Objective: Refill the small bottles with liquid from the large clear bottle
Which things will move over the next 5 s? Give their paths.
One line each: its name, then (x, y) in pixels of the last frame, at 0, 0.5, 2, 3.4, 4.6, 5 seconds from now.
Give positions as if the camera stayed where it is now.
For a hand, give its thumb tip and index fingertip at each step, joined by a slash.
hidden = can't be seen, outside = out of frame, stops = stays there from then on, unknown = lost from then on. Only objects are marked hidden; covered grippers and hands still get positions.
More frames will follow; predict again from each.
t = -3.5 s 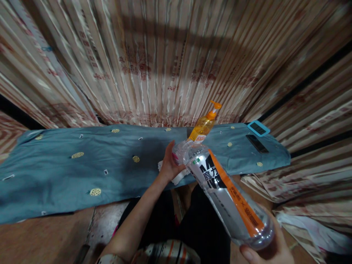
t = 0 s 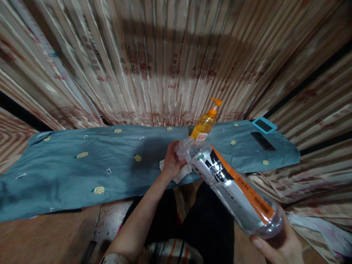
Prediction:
large clear bottle with orange and silver label: (232, 189) (232, 187) (229, 185) (233, 182) stops
right hand: (245, 227)/(260, 200) (243, 225)/(258, 198) (243, 221)/(255, 195) (247, 217)/(257, 189) (247, 220)/(258, 189) (248, 216)/(258, 187)

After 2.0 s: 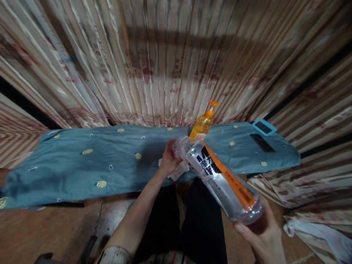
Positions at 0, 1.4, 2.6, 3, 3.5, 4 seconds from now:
right hand: (231, 214)/(246, 191) (234, 210)/(247, 185) (235, 212)/(248, 185) (235, 208)/(248, 183) stops

